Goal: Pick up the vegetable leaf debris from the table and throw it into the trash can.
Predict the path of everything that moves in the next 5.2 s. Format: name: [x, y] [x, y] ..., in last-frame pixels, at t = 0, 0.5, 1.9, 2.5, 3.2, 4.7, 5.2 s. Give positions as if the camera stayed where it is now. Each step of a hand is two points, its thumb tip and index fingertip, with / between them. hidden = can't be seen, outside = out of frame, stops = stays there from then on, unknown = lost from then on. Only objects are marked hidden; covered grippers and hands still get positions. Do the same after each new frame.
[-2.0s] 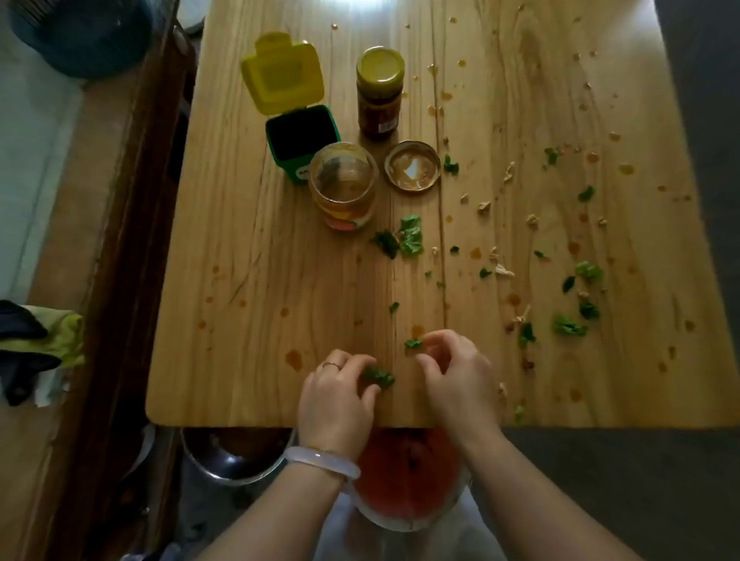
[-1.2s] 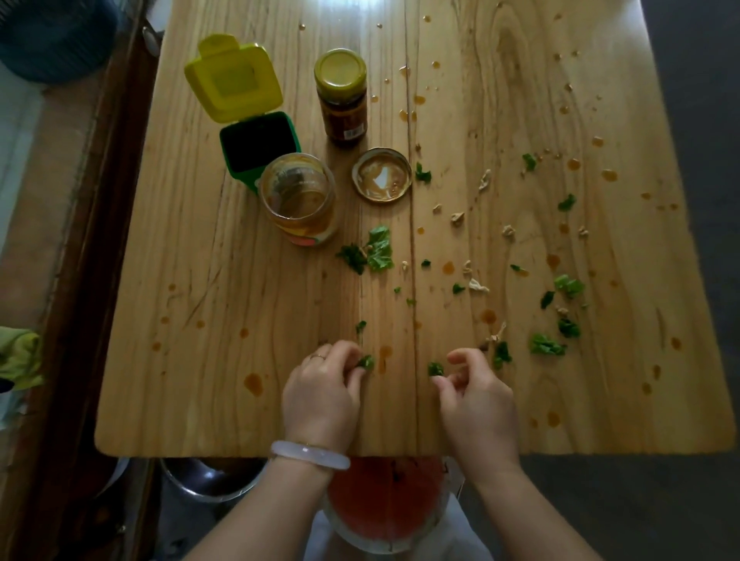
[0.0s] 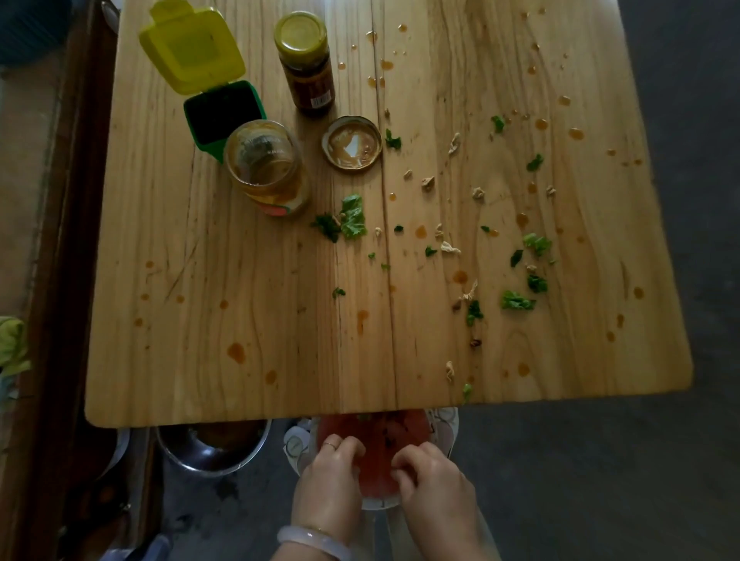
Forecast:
left hand: [356, 452]/[368, 438] [381, 467]/[380, 457] [461, 300]/[456, 295] [435, 388]/[430, 387] [362, 483]/[365, 483] [481, 309]/[474, 308] [470, 285]/[474, 279]
right hand: [391, 460]/[390, 453] [390, 459]/[396, 456] [471, 340]/[473, 337] [447, 392]/[455, 395] [405, 477]/[413, 484] [502, 302]/[504, 301] [511, 258]/[513, 258]

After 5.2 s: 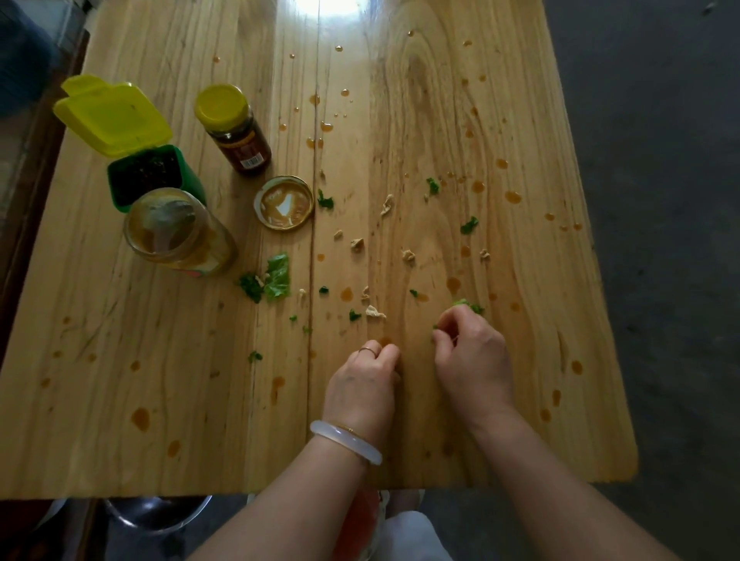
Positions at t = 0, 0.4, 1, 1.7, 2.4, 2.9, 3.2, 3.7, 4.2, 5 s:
whitish food scrap: [375, 312] [375, 312] [375, 312] [375, 312] [375, 312] [375, 312] [375, 312] [371, 301] [367, 291] hidden
small dark green leaf bit: [354, 316] [354, 316] [354, 316] [354, 316] [354, 316] [354, 316] [354, 316] [354, 316] [354, 316] [345, 354]
left hand: [392, 354]/[398, 347] [387, 384]/[387, 379] [364, 401]/[363, 398] [292, 481]/[294, 482] [268, 548]/[259, 551] [274, 500]/[272, 507] [258, 403]/[259, 397] [260, 351]/[256, 354] [310, 302]/[307, 298] [315, 340]/[318, 342]
right hand: [436, 327]/[437, 327] [429, 319]/[432, 319] [416, 337]/[419, 335] [319, 477]/[312, 483] [293, 558]/[288, 557] [306, 479]/[313, 482] [328, 435]/[330, 442] [371, 303]/[378, 294] [368, 283]/[371, 275] [350, 348]/[347, 350]

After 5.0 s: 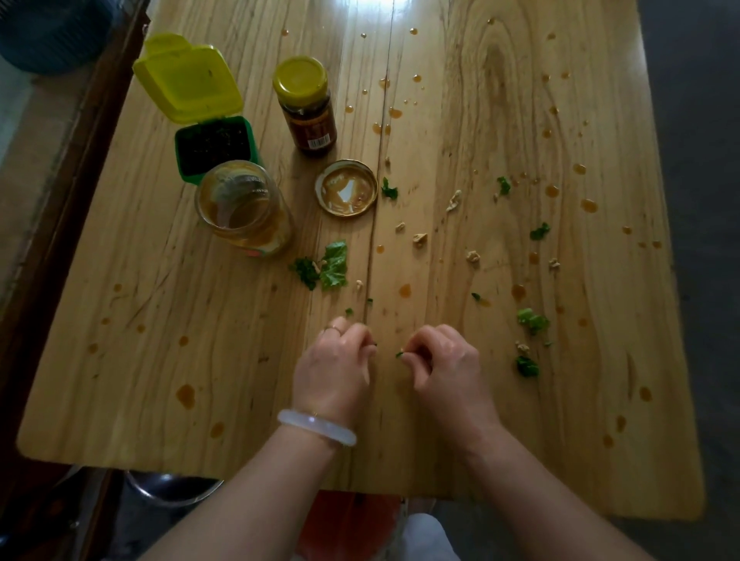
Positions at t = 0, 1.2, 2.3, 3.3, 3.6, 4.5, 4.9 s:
left hand: [371, 336]/[372, 337] [300, 533]/[294, 536] [325, 286]/[320, 246] [348, 302]/[357, 291] [341, 303]/[343, 304] [315, 318]/[320, 319] [306, 327]/[309, 328]
right hand: [405, 348]/[404, 350] [326, 538]/[317, 550] [348, 314]/[362, 263] [358, 311]/[364, 297] [370, 303]/[368, 304] [376, 286]/[378, 284] [359, 286]/[361, 288]

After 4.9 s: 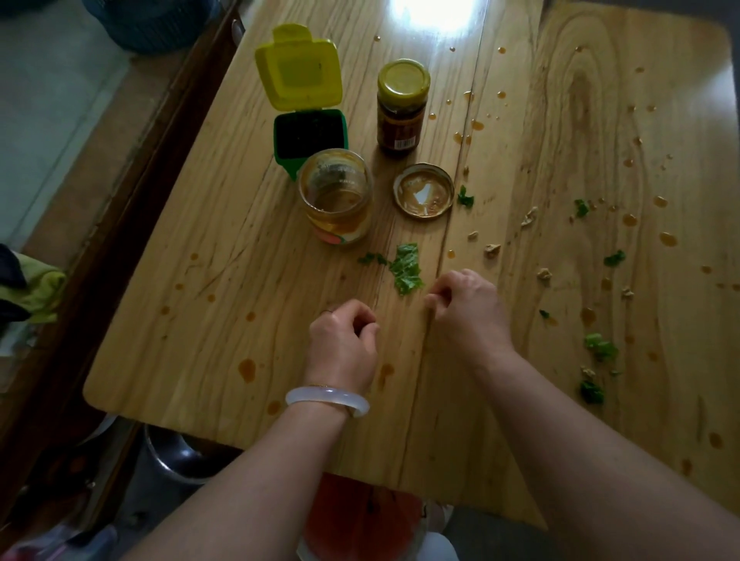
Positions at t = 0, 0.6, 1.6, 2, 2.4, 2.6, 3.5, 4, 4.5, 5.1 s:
large light green lettuce piece: [406, 268] [404, 321] hidden hidden hidden hidden hidden hidden hidden hidden
tan food chunk: [491, 250] [491, 250] [491, 250] [491, 250] [491, 250] [491, 250] [491, 250] [489, 248] [473, 293] [418, 448]
left hand: [374, 319]/[377, 320] [365, 355]/[369, 354] [325, 528]/[343, 519] [355, 511]/[359, 507] [388, 366]/[391, 356] [406, 317]/[402, 299] [397, 281]/[407, 280] [428, 271]/[438, 259] [426, 283]/[428, 283] [398, 439]/[403, 438]
right hand: [429, 286]/[429, 289] [411, 338]/[409, 341] outside [383, 503]/[384, 506] [431, 358]/[434, 350] [437, 308]/[444, 295] [448, 293]/[451, 294] [496, 241]/[492, 236] [480, 287]/[474, 288] [427, 451]/[421, 453]

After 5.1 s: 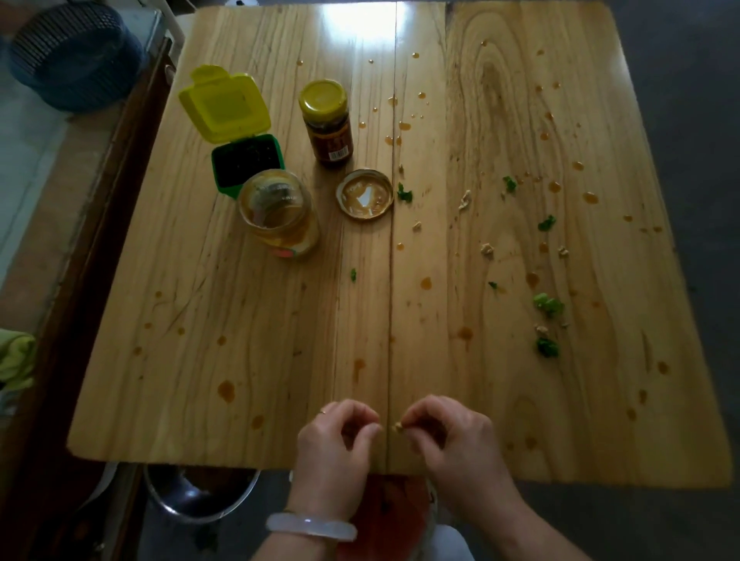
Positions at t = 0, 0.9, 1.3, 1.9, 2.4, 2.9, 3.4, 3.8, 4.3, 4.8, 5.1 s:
dark green leaf clump: [547, 346] [547, 346] [547, 346] [549, 345] [567, 336] hidden hidden hidden hidden hidden hidden
light green leaf clump: [547, 305] [547, 305] [547, 305] [547, 305] [547, 305] [547, 305] [545, 301] [530, 338] [429, 486] hidden hidden
left hand: [378, 423]/[381, 420] [356, 487]/[361, 482] [361, 312]/[357, 296] [361, 266]/[361, 272] [544, 311]/[546, 301] [538, 354]/[545, 348] [495, 272]/[490, 267] [507, 336]/[514, 340] [402, 479]/[411, 486] [351, 529]/[368, 514] [361, 537]/[359, 531]
right hand: [406, 429]/[399, 430] [404, 492]/[389, 489] [466, 369]/[465, 358] [531, 342]/[552, 325] [560, 338]/[567, 319] [568, 320]/[562, 319] [561, 304]/[553, 301] [540, 349]/[535, 343] [445, 487]/[438, 486] [398, 554]/[379, 545] [390, 558]/[374, 541]

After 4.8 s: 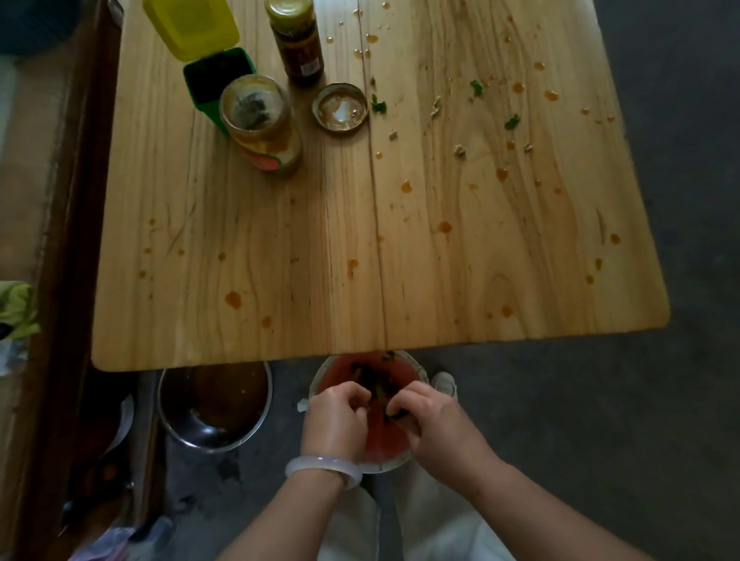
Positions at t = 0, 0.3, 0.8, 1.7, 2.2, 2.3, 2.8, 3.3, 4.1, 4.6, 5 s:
jagged green leaf scrap: [378, 105] [378, 105] [378, 105] [378, 105] [378, 105] [378, 105] [378, 105] [378, 105] [375, 107] [389, 156] [403, 264]
left hand: [359, 401]/[373, 389] [369, 407]/[367, 400] [368, 396]/[368, 391] [417, 279]/[417, 280] [459, 163]/[451, 146] [464, 152]/[455, 133] [465, 142]/[462, 145] [394, 134]/[397, 136] [366, 147]/[365, 144] [360, 178]/[365, 176] [382, 263]/[390, 260]
right hand: [401, 412]/[384, 408] [395, 416]/[380, 406] [395, 411]/[382, 401] [464, 270]/[462, 256] [512, 165]/[519, 158] [519, 149]/[529, 140] [520, 140]/[521, 148] [443, 108]/[445, 103] [384, 99]/[378, 88] [398, 148]/[393, 147] [414, 259]/[407, 255]

